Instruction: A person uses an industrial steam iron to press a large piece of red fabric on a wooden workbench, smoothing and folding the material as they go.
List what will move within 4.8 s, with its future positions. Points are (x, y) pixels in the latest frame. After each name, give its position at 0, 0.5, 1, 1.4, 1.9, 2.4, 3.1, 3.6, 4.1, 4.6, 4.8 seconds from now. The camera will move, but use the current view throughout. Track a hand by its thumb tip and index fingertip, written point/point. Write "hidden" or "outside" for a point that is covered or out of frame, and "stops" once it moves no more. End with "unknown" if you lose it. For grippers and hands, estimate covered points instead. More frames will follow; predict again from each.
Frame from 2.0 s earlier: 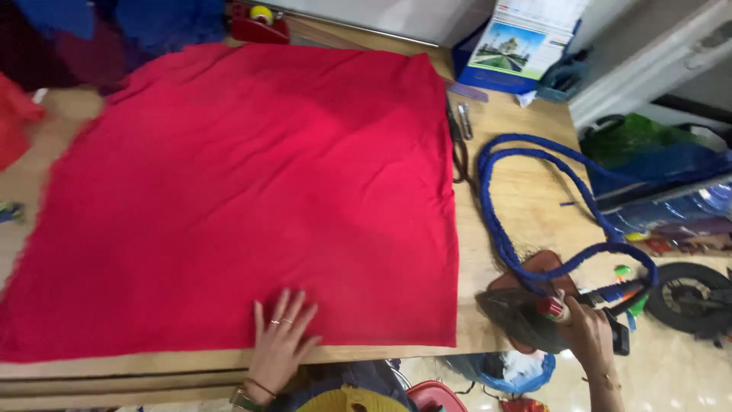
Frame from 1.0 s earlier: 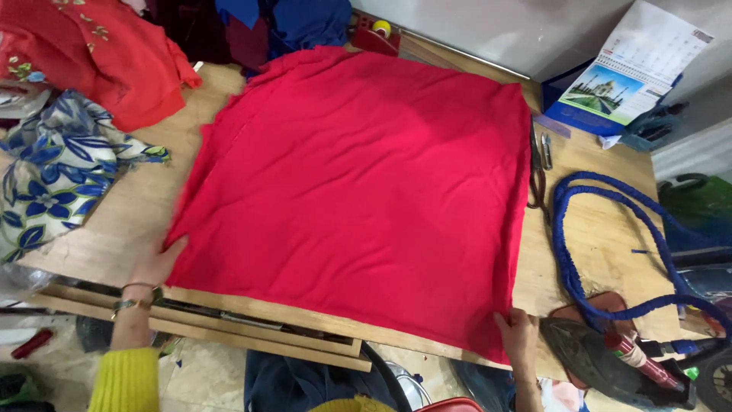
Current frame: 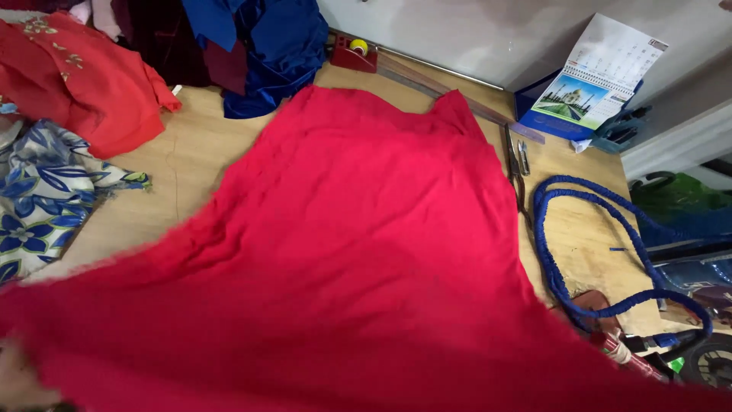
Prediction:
large red fabric: (366, 275) (386, 140) (340, 174) (345, 230) (339, 238) (348, 235) (345, 237) (343, 233) (332, 227) (339, 224) (339, 224)
left hand: (67, 321)/(78, 297) outside/(120, 52) outside/(47, 76) (169, 304)/(171, 294) (141, 357)/(147, 364) (188, 253)/(181, 245) (226, 176)/(219, 178) (223, 161)/(212, 161) (258, 202)/(240, 176) (270, 263)/(250, 230) (269, 265)/(247, 235)
right hand: (615, 353)/(608, 338) (719, 130)/(686, 102) outside/(714, 245) (521, 335)/(515, 329) unknown

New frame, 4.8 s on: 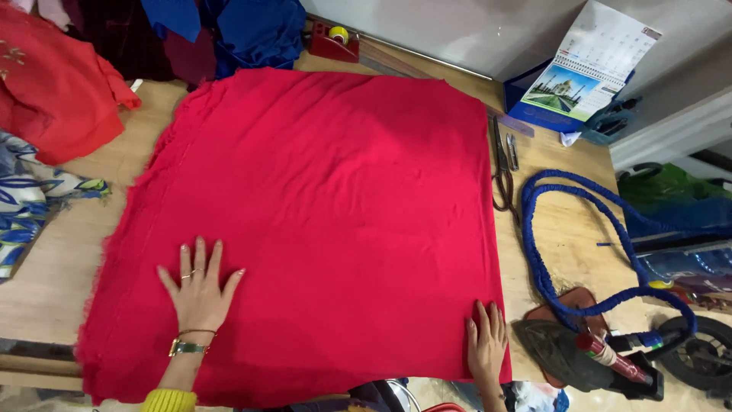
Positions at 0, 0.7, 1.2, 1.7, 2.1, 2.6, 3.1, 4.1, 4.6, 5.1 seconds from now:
steam iron with blue hose: (579, 356) (579, 356) (579, 356) (576, 356) (554, 345) (464, 296) (461, 296) (454, 262) (456, 239) (457, 230)
left hand: (242, 274)/(217, 243) (267, 290)/(239, 265) (361, 302)/(347, 269) (428, 393)/(450, 351) (425, 376)/(449, 348) (426, 369)/(450, 360) (441, 398)/(466, 361) (430, 394)/(464, 359) stops
right hand: (470, 322)/(479, 302) (454, 296)/(462, 274) (503, 253)/(515, 232) (574, 356)/(590, 317) (550, 341)/(569, 314) (452, 304)/(462, 273) (452, 304)/(459, 269) (444, 254)/(468, 247) (445, 226)/(467, 218) (445, 216)/(471, 212)

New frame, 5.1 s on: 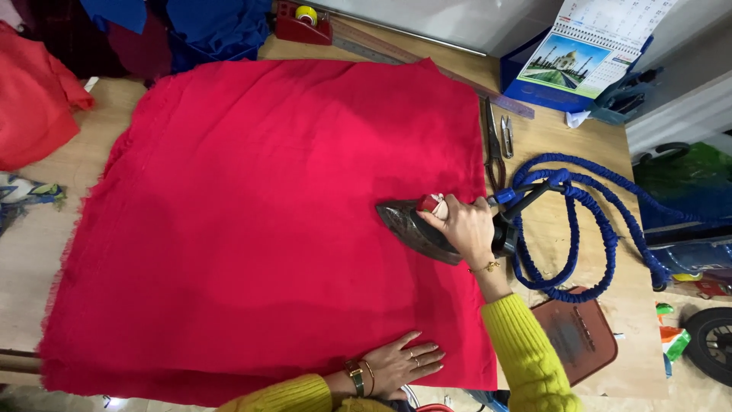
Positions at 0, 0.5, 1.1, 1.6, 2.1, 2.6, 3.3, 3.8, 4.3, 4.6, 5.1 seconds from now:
steam iron with blue hose: (435, 229) (440, 206) (442, 188) (435, 242) (365, 316) (348, 303) (359, 255) (363, 249) (384, 215) (396, 199) (417, 180)
left hand: (407, 399)/(442, 365) (407, 402)/(442, 365) (411, 399)/(441, 366) (408, 395)/(443, 366) (381, 406)/(404, 375) (381, 384)/(406, 377) (383, 400)/(403, 371) (375, 368)/(387, 328) (373, 368)/(382, 327) stops
right hand: (419, 213)/(449, 208) (425, 183)/(456, 184) (431, 157)/(460, 162) (429, 229)/(449, 210) (360, 320)/(384, 295) (342, 295)/(367, 272) (352, 240)/(378, 219) (356, 235)/(380, 217) (378, 188)/(408, 184) (390, 170)/(419, 169) (412, 151)/(439, 150)

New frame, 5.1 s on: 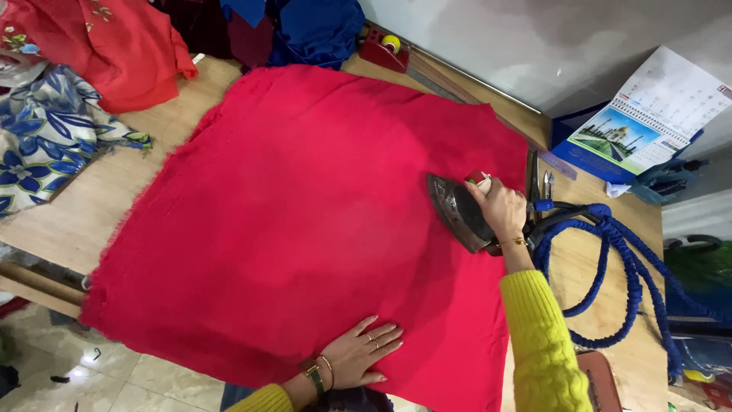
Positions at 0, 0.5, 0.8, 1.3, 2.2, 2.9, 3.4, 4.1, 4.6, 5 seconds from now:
steam iron with blue hose: (471, 211) (467, 288) (465, 345) (468, 359) (471, 346) (481, 320) (487, 282) (492, 247) (492, 253) (490, 301)
left hand: (386, 378)/(402, 341) (386, 382)/(402, 344) (396, 399)/(411, 394) (418, 411)/outside outside/(460, 411) outside/(461, 411) outside outside outside outside/(460, 409)
right hand: (467, 184)/(492, 190) (468, 276)/(486, 258) (461, 346)/(488, 329) (458, 357)/(486, 347) (465, 343)/(491, 337) (475, 312)/(501, 306) (482, 268)/(506, 260) (491, 215)/(515, 228) (492, 222)/(514, 231) (489, 280)/(518, 273)

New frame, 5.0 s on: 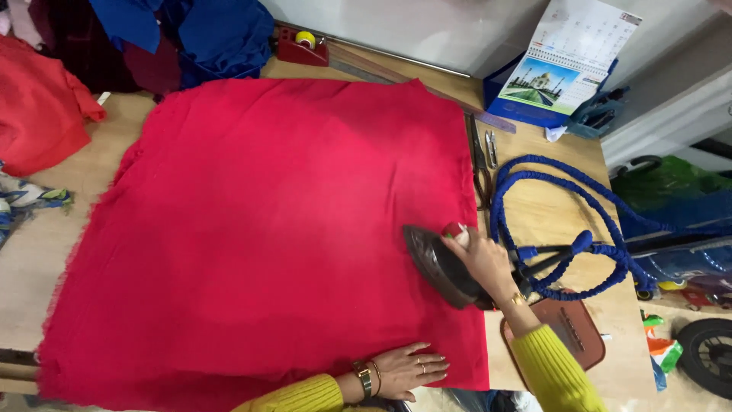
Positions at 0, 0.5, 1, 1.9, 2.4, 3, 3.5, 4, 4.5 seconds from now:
large red fabric: (280, 240) (280, 240) (280, 240) (285, 237) (295, 248) (302, 250) (288, 239) stops
steam iron with blue hose: (452, 265) (525, 330) (548, 323) (544, 329) (544, 329) (544, 329) (544, 329) (541, 328) (536, 327)
left hand: (413, 402)/(447, 373) (389, 354)/(392, 312) (279, 320)/(262, 286) (106, 300)/(93, 306) (79, 367)/(79, 369) (72, 374)/(35, 367) (181, 265)/(164, 239) (269, 275)/(252, 246) (402, 351)/(409, 316)
right hand: (445, 246)/(471, 232) (532, 301)/(540, 294) (562, 298)/(570, 304) (475, 333)/(481, 344) (494, 407)/(494, 368) (482, 362)/(503, 359) (419, 267)/(427, 247) (540, 309)/(584, 288) (542, 312)/(557, 312)

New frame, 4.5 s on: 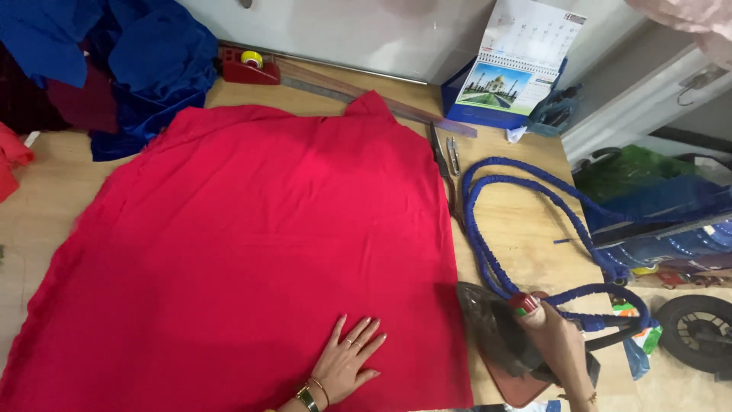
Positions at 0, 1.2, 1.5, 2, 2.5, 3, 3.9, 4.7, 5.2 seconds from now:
steam iron with blue hose: (512, 331) (381, 251) (375, 230) (371, 208) stops
left hand: (381, 373)/(385, 334) (381, 386)/(392, 352) (380, 386)/(392, 351) (381, 387)/(393, 351) (371, 346)/(382, 333) (264, 211)/(255, 188) (301, 216)/(294, 192) (117, 233)/(96, 211) (216, 249)/(198, 222)
right hand: (516, 316)/(532, 314) (365, 240)/(388, 227) (358, 214)/(387, 210) (353, 182)/(383, 184) stops

